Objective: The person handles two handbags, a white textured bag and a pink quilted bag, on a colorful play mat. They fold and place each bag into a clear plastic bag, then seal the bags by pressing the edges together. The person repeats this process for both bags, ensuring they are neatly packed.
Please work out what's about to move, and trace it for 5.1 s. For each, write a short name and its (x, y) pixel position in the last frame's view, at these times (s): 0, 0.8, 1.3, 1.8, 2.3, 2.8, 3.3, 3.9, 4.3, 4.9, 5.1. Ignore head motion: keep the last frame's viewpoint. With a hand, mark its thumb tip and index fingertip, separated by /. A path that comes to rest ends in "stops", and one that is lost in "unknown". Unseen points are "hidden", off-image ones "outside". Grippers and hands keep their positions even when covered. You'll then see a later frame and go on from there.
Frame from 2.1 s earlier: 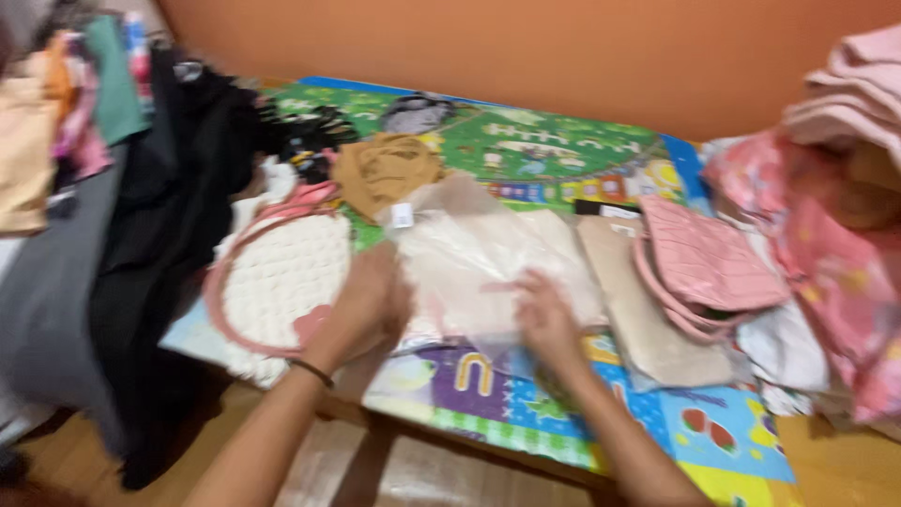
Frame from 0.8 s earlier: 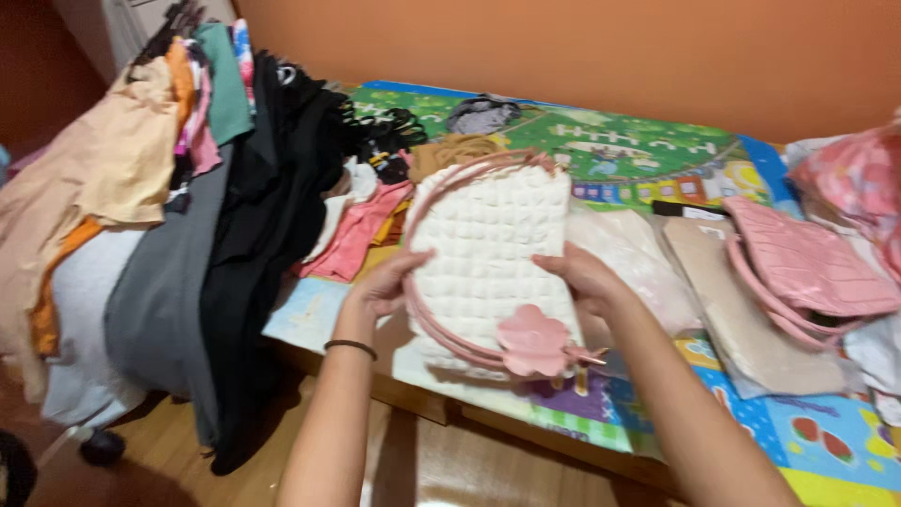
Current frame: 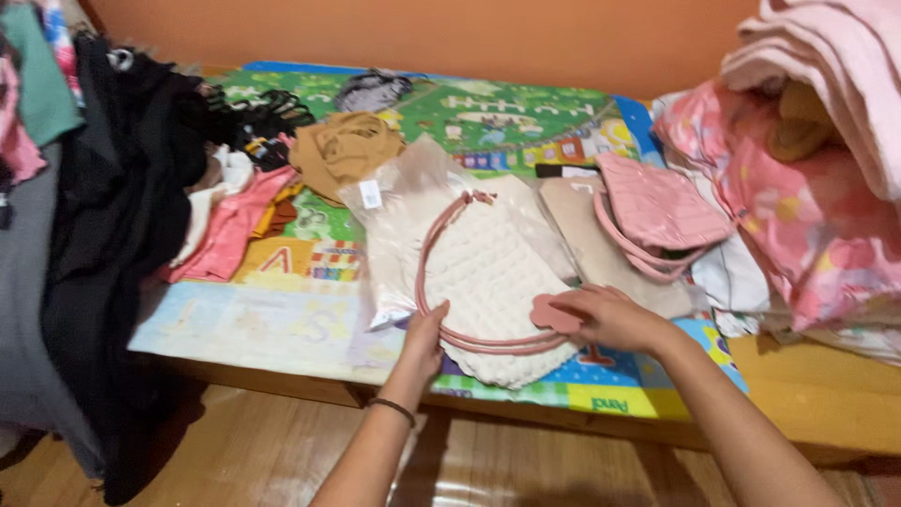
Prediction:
white textured handbag with pink straps and flower charm: (493, 289) (499, 281) (499, 287) (501, 283) (505, 286) (607, 279) (629, 296) (618, 289) (611, 302) (631, 302) (621, 309)
frosted clear plastic bag with QR label: (405, 211) (405, 211) (405, 211) (405, 211) (412, 204) (428, 237) (430, 260) stops
left hand: (446, 302)/(450, 294) (545, 350)/(547, 340) (470, 295)/(439, 278) (473, 297)/(430, 271) (427, 228)/(425, 241) (506, 244)/(504, 250) (537, 275)/(527, 275) (560, 303)/(543, 288) (558, 308)/(548, 284) (503, 307)/(479, 299) (536, 315)/(512, 295)
right hand: (576, 328)/(557, 299) (562, 259)/(550, 253) (552, 267)/(553, 265) (598, 330)/(590, 357) (584, 304)/(571, 305) (707, 267)/(694, 251) (591, 337)/(566, 286) (597, 298)/(593, 286) (589, 312)/(568, 252) (622, 297)/(611, 270) (618, 308)/(602, 285)

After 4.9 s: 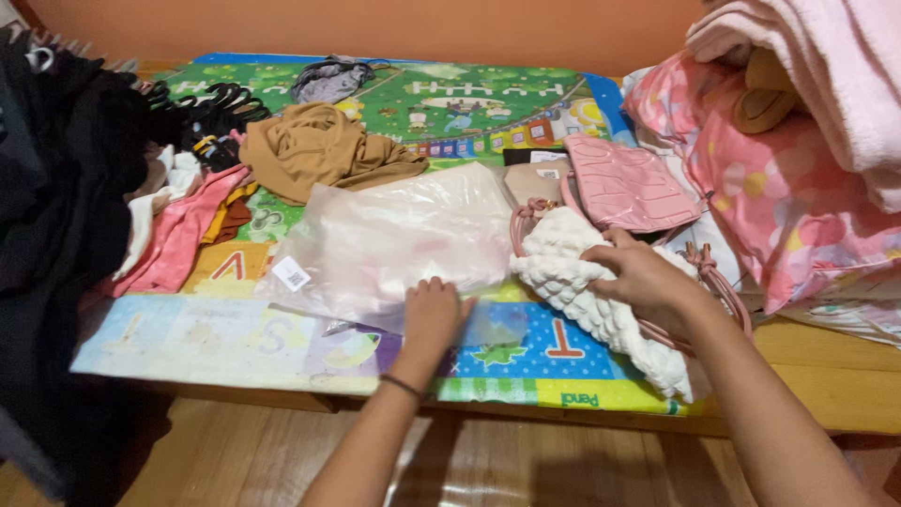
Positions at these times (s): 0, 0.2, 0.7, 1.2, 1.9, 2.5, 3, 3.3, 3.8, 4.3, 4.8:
white textured handbag with pink straps and flower charm: (598, 293) (587, 301) (584, 323) (593, 304) (553, 281) (542, 282) (545, 285) (545, 289) (539, 282) (531, 285) (522, 296)
frosted clear plastic bag with QR label: (387, 256) (390, 254) (401, 236) (455, 215) (433, 220) (444, 223) (448, 218) (453, 219) (450, 210) stops
left hand: (474, 302)/(450, 295) (508, 309)/(484, 289) (472, 264)/(465, 260) (513, 285)/(508, 280) (503, 308)/(507, 296) (475, 321)/(465, 301) (467, 324)/(427, 289) (474, 331)/(428, 292) (603, 327)/(610, 305) (564, 393)/(568, 350) (440, 315)/(426, 304)
right hand: (592, 288)/(581, 260) (588, 299)/(572, 276) (576, 318)/(554, 297) (527, 273)/(531, 253) (497, 339)/(489, 317) (652, 273)/(670, 247) (670, 293)/(662, 271) (671, 330)/(660, 315) (664, 320)/(646, 312) (672, 300)/(685, 281) (643, 301)/(637, 295)

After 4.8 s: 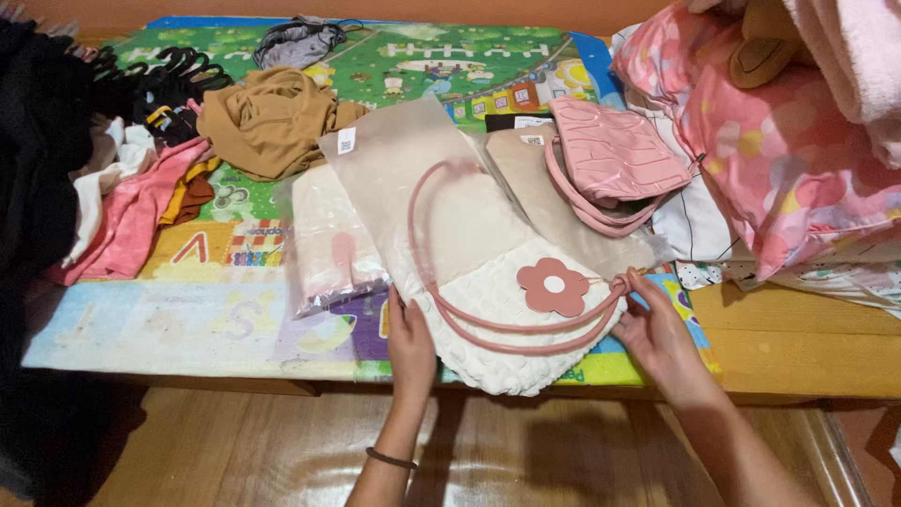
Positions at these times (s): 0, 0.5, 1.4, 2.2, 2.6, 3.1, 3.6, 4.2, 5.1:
white textured handbag with pink straps and flower charm: (504, 279) (495, 268) (454, 242) (423, 215) (414, 210) (397, 205) (386, 219) stops
frosted clear plastic bag with QR label: (420, 190) (424, 186) (404, 194) (400, 191) (401, 190) (385, 194) (363, 206) (366, 199) (364, 195)
left hand: (417, 304)/(403, 292) (416, 297)/(420, 290) (397, 301)/(414, 310) (383, 300)/(391, 310) (384, 295)/(403, 310) (377, 304)/(396, 316) (448, 301)/(444, 282) (391, 280)/(386, 246) (387, 248)/(379, 250)
right hand: (632, 278)/(625, 272) (586, 306)/(585, 294) (460, 344)/(427, 310) (401, 304)/(386, 260) (383, 295)/(374, 253) (349, 282)/(356, 243) (491, 262)/(482, 245) (446, 256)/(445, 263) (416, 260)/(431, 260)

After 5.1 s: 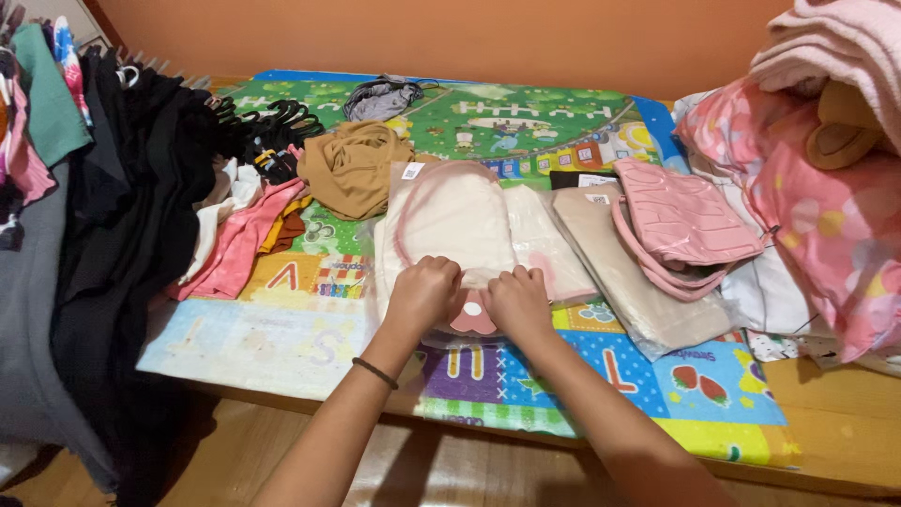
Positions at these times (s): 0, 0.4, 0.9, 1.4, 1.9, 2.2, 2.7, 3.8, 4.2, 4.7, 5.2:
white textured handbag with pink straps and flower charm: (458, 246) (458, 247) (458, 248) (450, 248) (456, 248) (456, 243) (485, 239) (485, 240) (483, 238) (505, 235) (504, 240)
frosted clear plastic bag with QR label: (450, 230) (445, 238) (448, 249) (448, 249) (457, 252) (455, 246) (487, 234) (487, 244) (485, 242) (506, 239) (506, 245)
left hand: (460, 278)/(452, 279) (468, 303)/(466, 296) (514, 340)/(513, 324) (511, 344)/(523, 326) (509, 354)/(518, 335) (494, 328)/(491, 316) (506, 337)/(519, 298) (522, 310)/(526, 302) (508, 324)/(531, 294) (525, 309)/(527, 294) (551, 319)/(550, 307)
right hand: (483, 292)/(496, 293) (489, 331)/(479, 306) (559, 302)/(551, 300) (548, 320)/(533, 315) (511, 311)/(521, 295) (522, 299)/(525, 292) (544, 307)/(545, 309) (561, 331)/(557, 345) (561, 309)/(547, 307) (564, 331)/(551, 329) (572, 317)/(571, 328)

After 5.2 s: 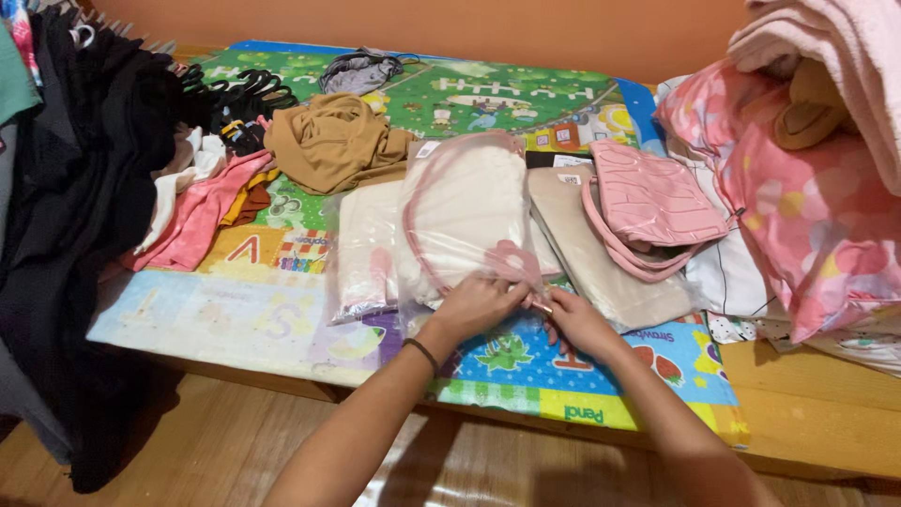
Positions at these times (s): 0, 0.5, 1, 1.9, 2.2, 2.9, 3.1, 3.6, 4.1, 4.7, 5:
white textured handbag with pink straps and flower charm: (472, 223) (478, 223) (488, 219) (479, 225) (483, 224) (477, 240) (476, 241) (496, 256) (504, 261) (502, 260) (487, 253)
frosted clear plastic bag with QR label: (467, 225) (474, 226) (482, 224) (475, 225) (480, 221) (470, 237) (468, 241) (482, 256) (488, 261) (491, 260) (477, 253)
left hand: (516, 303)/(516, 291) (527, 316)/(519, 295) (498, 314)/(525, 297) (480, 325)/(486, 299) (442, 289)/(443, 262) (450, 315)/(458, 290) (468, 326)/(468, 310) (470, 258)/(430, 226) (470, 217)/(448, 184) (470, 229)/(449, 198) (487, 342)/(500, 297)
right hand: (537, 301)/(536, 313) (549, 306)/(535, 316) (550, 307)/(550, 323) (521, 305)/(530, 281) (514, 304)/(518, 285) (546, 293)/(546, 292) (550, 295)/(551, 289) (580, 301)/(572, 292) (486, 236)/(496, 210) (483, 236)/(497, 212) (542, 273)/(535, 263)

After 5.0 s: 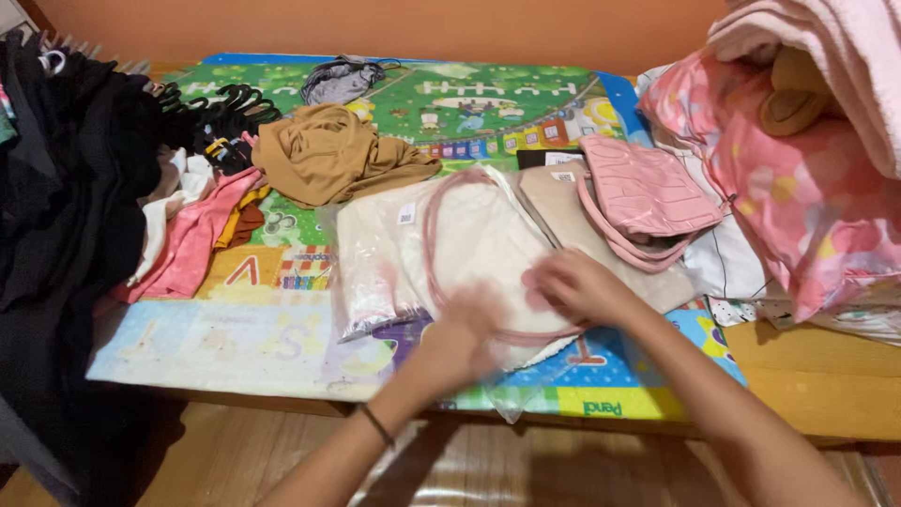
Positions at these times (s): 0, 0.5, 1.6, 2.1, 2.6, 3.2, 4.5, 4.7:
white textured handbag with pink straps and flower charm: (490, 268) (472, 259) (459, 264) (439, 253) (435, 252) (432, 264) (432, 268) (433, 272)
frosted clear plastic bag with QR label: (479, 268) (464, 259) (455, 262) (432, 258) (428, 261) (425, 266) (425, 275) (426, 279)
left hand: (498, 358)/(506, 310) (462, 414)/(452, 371) (463, 335)/(463, 327) (490, 346)/(495, 320) (466, 307)/(459, 301) (460, 306)/(457, 299) (469, 383)/(489, 352) (472, 390)/(491, 361)
right hand: (545, 282)/(536, 273) (567, 363)/(559, 348) (527, 344)/(529, 333) (512, 352)/(510, 305) (530, 323)/(521, 305) (518, 356)/(509, 337) (500, 342)/(501, 322) (489, 349)/(497, 328)

